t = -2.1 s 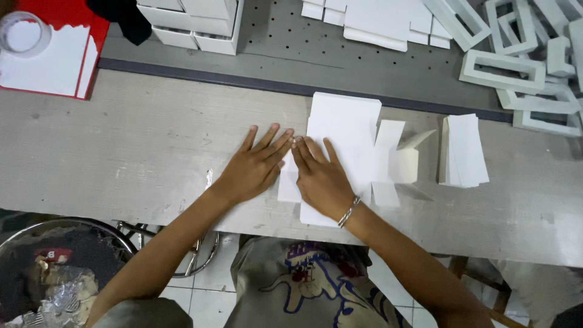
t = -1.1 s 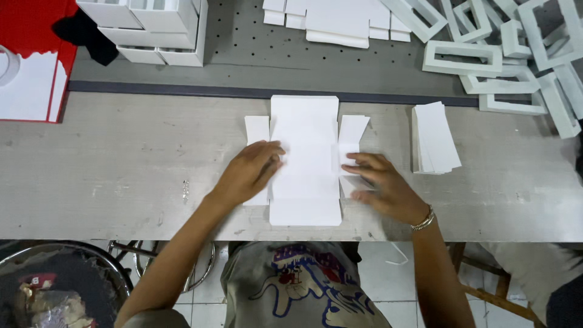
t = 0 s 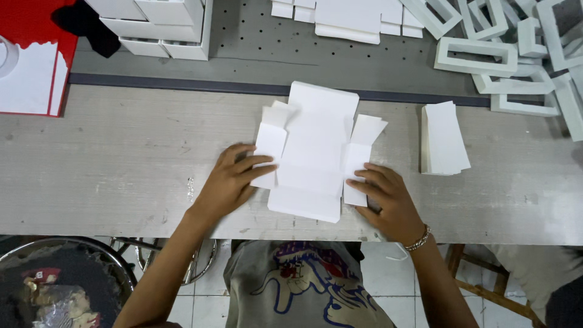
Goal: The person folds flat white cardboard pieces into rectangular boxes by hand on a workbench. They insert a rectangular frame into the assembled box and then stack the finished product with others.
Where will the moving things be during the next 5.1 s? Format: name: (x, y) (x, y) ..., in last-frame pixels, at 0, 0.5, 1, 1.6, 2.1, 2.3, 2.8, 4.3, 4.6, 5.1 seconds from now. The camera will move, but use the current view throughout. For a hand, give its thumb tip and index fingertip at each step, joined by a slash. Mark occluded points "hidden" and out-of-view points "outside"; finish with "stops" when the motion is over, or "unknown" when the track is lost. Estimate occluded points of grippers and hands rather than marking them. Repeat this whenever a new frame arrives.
left hand: (256, 179)/(274, 169) (300, 169)/(298, 166) (303, 166)/(298, 162) (305, 165)/(302, 163) (303, 167)/(307, 166) (293, 180)/(303, 171) (277, 176)/(305, 167) (282, 203)/(297, 165) (287, 173)/(299, 168) (302, 170)/(305, 168)
right hand: (355, 201)/(348, 183) (333, 176)/(333, 173) (329, 169)/(331, 168) (326, 168)/(329, 167) (328, 171)/(324, 168) (334, 219)/(326, 170) (339, 189)/(328, 171) (365, 190)/(345, 176) (341, 180)/(339, 174) (331, 170)/(326, 163)

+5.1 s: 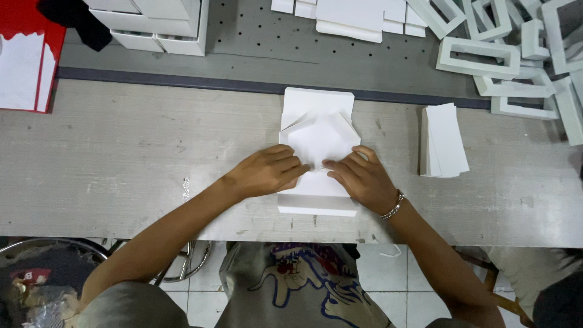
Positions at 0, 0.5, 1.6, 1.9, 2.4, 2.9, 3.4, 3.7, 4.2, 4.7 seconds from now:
white folding cardboard box: (318, 153) (318, 153) (319, 149) (319, 147) (320, 144) (321, 141) (320, 144) (323, 144) (317, 139) (322, 144)
left hand: (301, 171)/(304, 169) (302, 170)/(304, 169) (282, 180)/(308, 174) (289, 178)/(308, 171) (290, 173)/(299, 142) (292, 166)/(289, 159) (307, 175)/(312, 174) (282, 164)/(286, 167) (302, 168)/(306, 169) (308, 168)/(312, 173)
right hand: (330, 172)/(326, 164) (328, 171)/(329, 172) (338, 186)/(327, 176) (341, 176)/(329, 164) (340, 170)/(340, 162) (327, 173)/(339, 163) (330, 182)/(339, 179) (336, 177)/(344, 177) (338, 174)/(336, 162) (343, 165)/(340, 165)

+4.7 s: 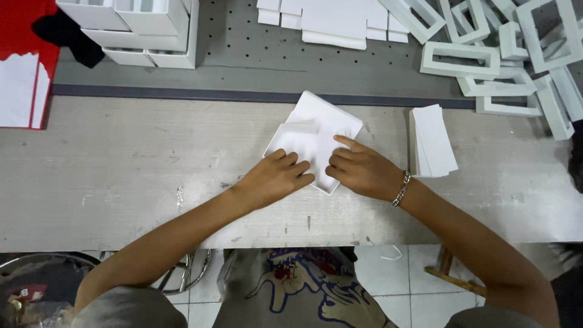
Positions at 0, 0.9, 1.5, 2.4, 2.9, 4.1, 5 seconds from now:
white folding cardboard box: (312, 150) (316, 150) (316, 149) (312, 151) (313, 154) (307, 155) (308, 164)
left hand: (299, 174)/(303, 178) (301, 168)/(306, 175) (298, 170)/(311, 175) (288, 194)/(286, 182) (292, 181)/(293, 184) (308, 218)/(306, 193) (287, 182)/(288, 174)
right hand: (333, 169)/(330, 170) (342, 188)/(334, 188) (337, 189)/(334, 188) (295, 196)/(297, 194) (305, 200)/(301, 196) (308, 204)/(311, 187) (328, 171)/(331, 170)

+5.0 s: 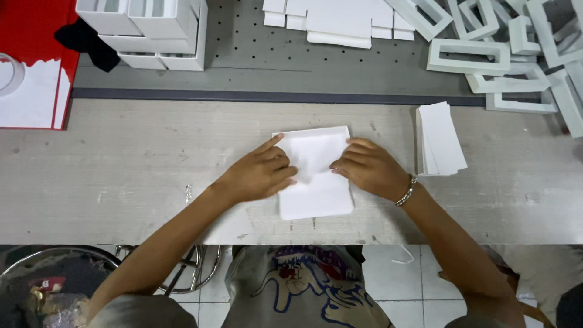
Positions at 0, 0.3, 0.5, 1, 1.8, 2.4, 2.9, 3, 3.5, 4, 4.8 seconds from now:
white folding cardboard box: (313, 162) (311, 162) (310, 163) (309, 162) (309, 163) (311, 159) (313, 148) (313, 149) (314, 148) (312, 156) (309, 158)
left hand: (292, 180)/(294, 172) (297, 165)/(296, 162) (297, 164)/(293, 162) (297, 164)/(292, 163) (295, 167)/(300, 165) (268, 184)/(298, 168) (283, 168)/(296, 158) (280, 169)/(292, 142) (285, 170)/(285, 161) (300, 176)/(305, 174) (303, 174)/(307, 177)
right hand: (333, 169)/(336, 168) (320, 167)/(321, 164) (320, 167)/(322, 166) (318, 167)/(321, 169) (320, 169)/(320, 168) (344, 180)/(320, 167) (339, 166)/(336, 152) (339, 163)/(355, 147) (325, 169)/(329, 159) (318, 178)/(327, 176) (333, 182)/(329, 178)

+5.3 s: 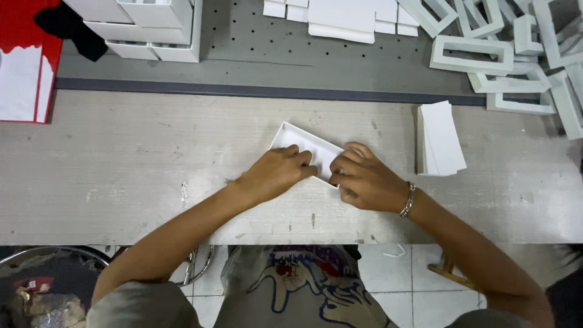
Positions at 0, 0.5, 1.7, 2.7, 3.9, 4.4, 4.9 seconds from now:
white folding cardboard box: (309, 156) (318, 147) (318, 159) (305, 162) (304, 170) (318, 171) (319, 172)
white rectangular card insert: (443, 137) (443, 137) (443, 137) (443, 137) (409, 142) (328, 170) (319, 173)
left hand: (303, 172)/(308, 174) (280, 169)/(283, 172) (288, 206)/(295, 193) (298, 195)/(287, 178) (295, 197)/(300, 170) (286, 204)/(283, 150) (288, 200)/(287, 145)
right hand: (341, 185)/(337, 184) (342, 165)/(339, 162) (304, 193)/(308, 187) (304, 189)/(293, 182) (440, 148)/(433, 148) (345, 162)/(360, 148) (335, 169)/(349, 157)

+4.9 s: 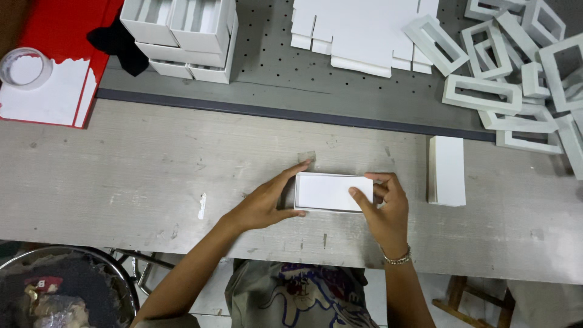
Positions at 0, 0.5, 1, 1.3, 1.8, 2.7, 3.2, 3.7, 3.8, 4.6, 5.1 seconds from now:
white folding cardboard box: (333, 192) (330, 193) (333, 195) (330, 194) (327, 195) (327, 198) (322, 200) stops
white rectangular card insert: (335, 193) (332, 195) (334, 196) (331, 195) (330, 196) (327, 202) stops
white rectangular foam frame: (517, 118) (517, 118) (517, 118) (517, 118) (517, 118) (517, 118) (517, 118) (522, 118) (523, 129) (336, 178) (327, 179)
left hand: (306, 216)/(309, 164) (306, 218)/(312, 184) (302, 196)/(309, 184) (303, 197)/(310, 184) (343, 236)/(352, 209) (330, 231)/(339, 187) (270, 182)/(268, 161) (272, 155)/(267, 170) (269, 170)/(268, 165) (324, 213)/(316, 156) (303, 209)/(295, 152)
right hand: (351, 191)/(366, 180) (347, 192)/(360, 181) (358, 201)/(359, 197) (355, 210)/(354, 200) (349, 224)/(357, 170) (345, 226)/(354, 177) (481, 131)/(491, 116) (501, 133)/(505, 124) (504, 134)/(509, 128) (369, 191)/(390, 157) (347, 208)/(375, 154)

